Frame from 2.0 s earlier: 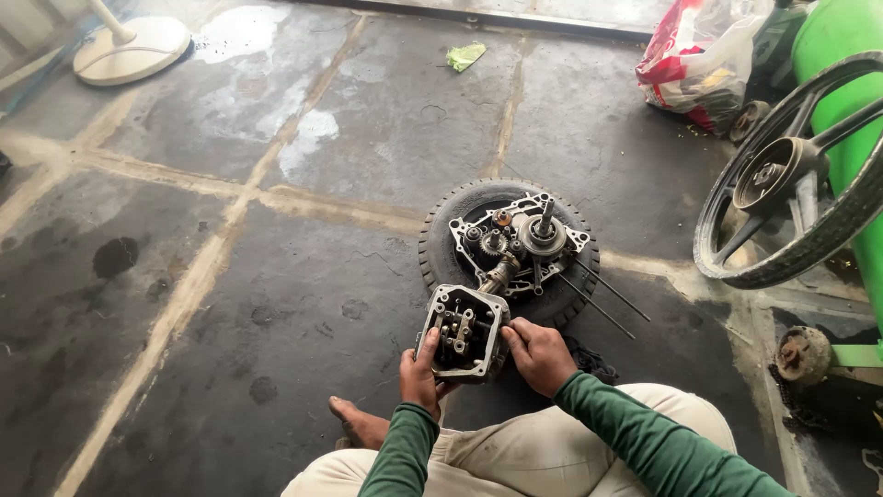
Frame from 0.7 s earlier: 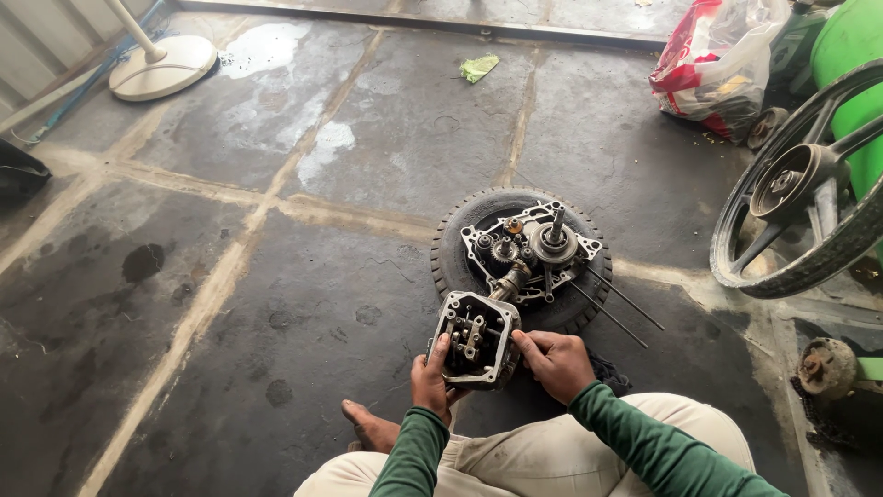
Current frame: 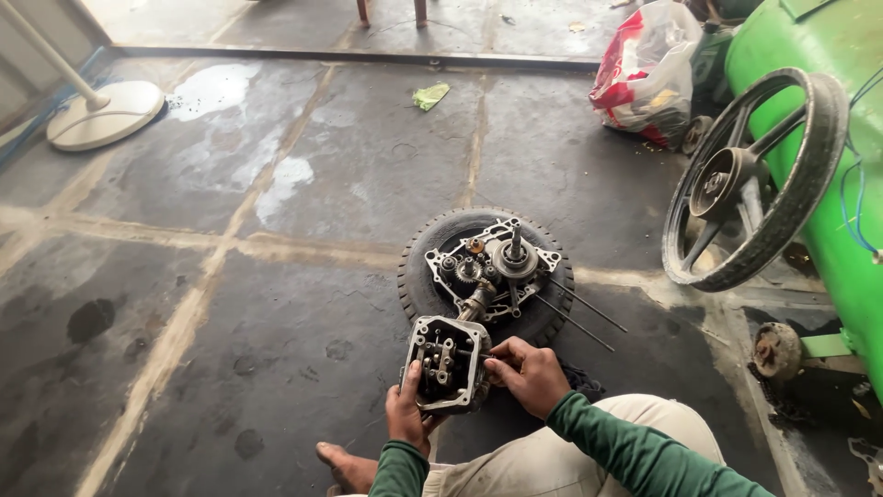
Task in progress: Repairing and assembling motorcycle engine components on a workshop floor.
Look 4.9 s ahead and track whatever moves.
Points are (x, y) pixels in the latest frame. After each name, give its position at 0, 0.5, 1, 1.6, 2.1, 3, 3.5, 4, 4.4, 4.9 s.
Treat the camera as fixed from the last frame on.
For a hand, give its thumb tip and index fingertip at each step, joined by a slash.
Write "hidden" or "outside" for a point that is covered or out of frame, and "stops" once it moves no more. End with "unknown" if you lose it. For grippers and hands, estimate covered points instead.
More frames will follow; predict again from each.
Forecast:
finned metal cylinder head: (447, 364) (445, 362) (444, 362) (446, 365) (445, 365) (444, 365) (450, 357) (451, 343) (450, 346) (451, 369)
right hand: (491, 362)/(492, 357) (488, 356)/(488, 351) (487, 357)/(483, 355) (482, 367)/(482, 355) (484, 365)/(483, 353) (512, 351)/(509, 344) (450, 397)/(445, 390) (444, 399)/(440, 394) (446, 402)/(441, 395) (456, 342)/(450, 334)

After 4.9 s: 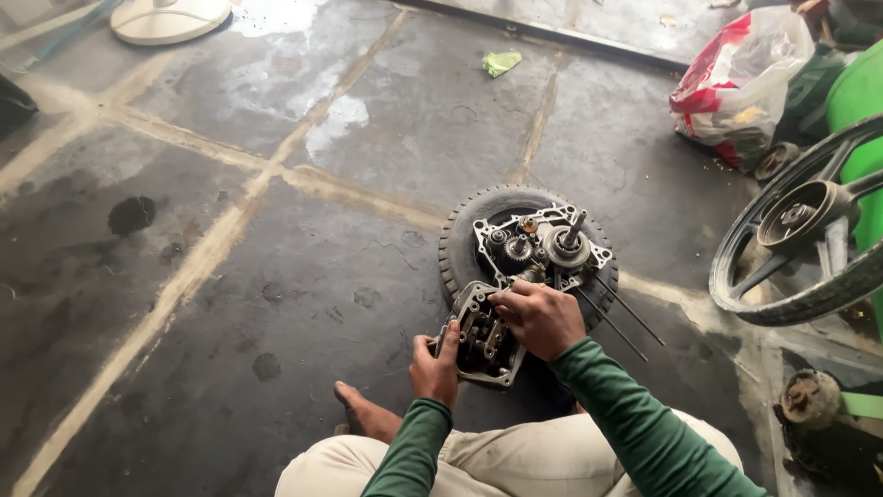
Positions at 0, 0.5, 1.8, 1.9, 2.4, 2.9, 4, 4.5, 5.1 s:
finned metal cylinder head: (481, 335) (481, 338) (484, 338) (484, 338) (483, 337) (491, 336) (494, 358) (499, 360) (495, 366)
left hand: (453, 325)/(442, 347) (451, 328)/(440, 346) (453, 328)/(439, 345) (454, 328)/(440, 346) (453, 328)/(441, 346) (452, 326)/(444, 346) (448, 342)/(481, 339) (455, 339)/(491, 341) (452, 345)/(481, 343)
right hand: (498, 310)/(493, 301) (496, 309)/(494, 303) (498, 311)/(495, 303) (500, 310)/(493, 303) (499, 310)/(496, 304) (556, 311)/(564, 307) (555, 312)/(560, 325) (563, 305)/(575, 332) (561, 314)/(572, 339)

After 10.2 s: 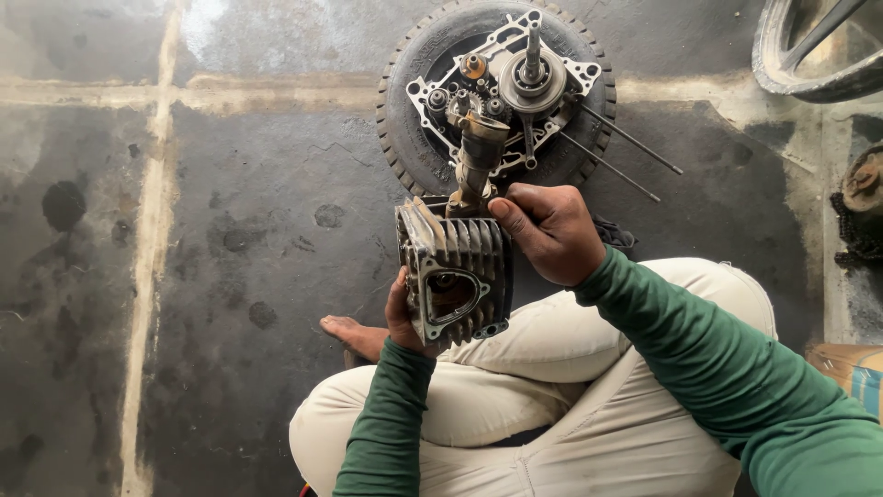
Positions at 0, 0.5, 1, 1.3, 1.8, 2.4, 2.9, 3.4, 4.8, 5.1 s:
finned metal cylinder head: (454, 272) (453, 272) (451, 272) (450, 272) (451, 267) (450, 267) (449, 265) (446, 256) (449, 276) (455, 288)
left hand: (401, 273)/(438, 253) (403, 269)/(438, 250) (406, 271)/(438, 254) (403, 272)/(442, 258) (402, 269)/(437, 247) (401, 268)/(438, 249) (400, 269)/(436, 247) (401, 270)/(423, 244) (386, 280)/(423, 255) (401, 284)/(427, 265)
right hand: (494, 207)/(513, 226) (490, 210)/(509, 228) (491, 210)/(504, 228) (491, 209)/(506, 229) (495, 198)/(522, 222) (491, 203)/(511, 221) (495, 197)/(520, 221) (502, 185)/(501, 195) (506, 265)/(480, 242) (516, 286)/(494, 261)

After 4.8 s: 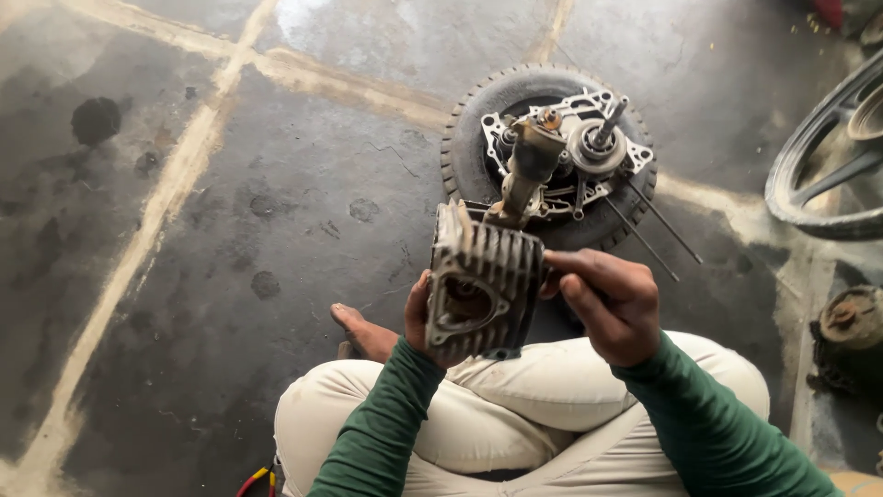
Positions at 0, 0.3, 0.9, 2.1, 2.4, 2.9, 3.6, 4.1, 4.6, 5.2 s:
finned metal cylinder head: (483, 287) (481, 299) (481, 281) (426, 248) (390, 237) (217, 356) outside outside outside outside
left hand: (424, 273)/(465, 261) (428, 284)/(458, 274) (422, 269)/(466, 257) (406, 257)/(403, 242) (352, 261)/(356, 242) (189, 386)/(196, 370) outside outside outside (287, 353)/(280, 334)
right hand: (566, 279)/(547, 253) (571, 299)/(556, 272) (554, 274)/(542, 238) (477, 319)/(481, 312) (479, 315)/(484, 307) (484, 328)/(489, 314) (513, 309)/(519, 296) (508, 312)/(512, 296) (513, 319)/(520, 303) (491, 265)/(479, 275)

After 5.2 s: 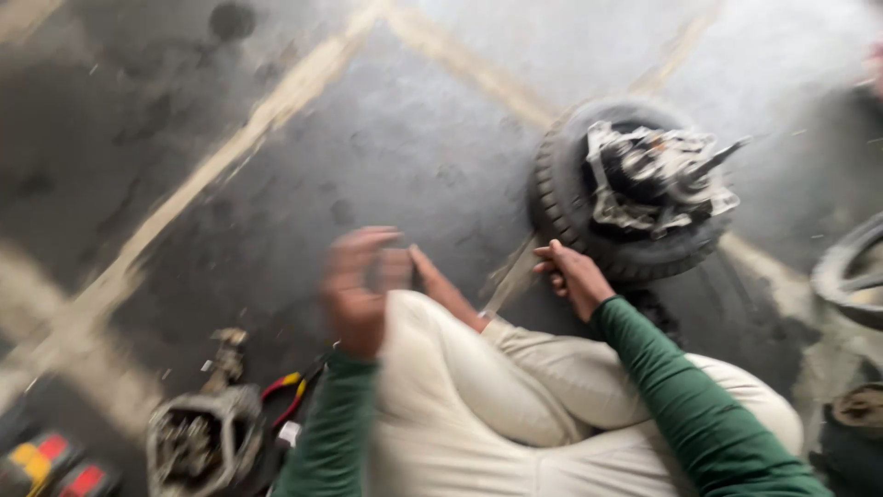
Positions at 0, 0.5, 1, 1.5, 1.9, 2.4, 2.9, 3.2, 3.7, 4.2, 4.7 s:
black cloth rag: (651, 312) (651, 312) (699, 296) (599, 277) (589, 265) (636, 261) (659, 239) (618, 262) (596, 272) (644, 237) (593, 288)
left hand: (391, 254)/(389, 236) (543, 203)/(542, 208) (524, 191)/(576, 191) (592, 225)/(613, 221) (558, 205)/(581, 227) (573, 216)/(629, 219) (592, 235)/(652, 271) (608, 238)/(604, 215) (580, 231)/(624, 224) (629, 272)/(642, 235) (592, 240)/(588, 217)
right hand: (553, 246)/(535, 255) (619, 258)/(620, 270) (646, 306)/(652, 300) (613, 249)/(603, 236) (623, 237)/(623, 214) (609, 243)/(604, 222) (710, 201)/(666, 197) (639, 218)/(608, 220) (602, 282)/(611, 268) (679, 200)/(656, 205) (585, 266)/(582, 260)

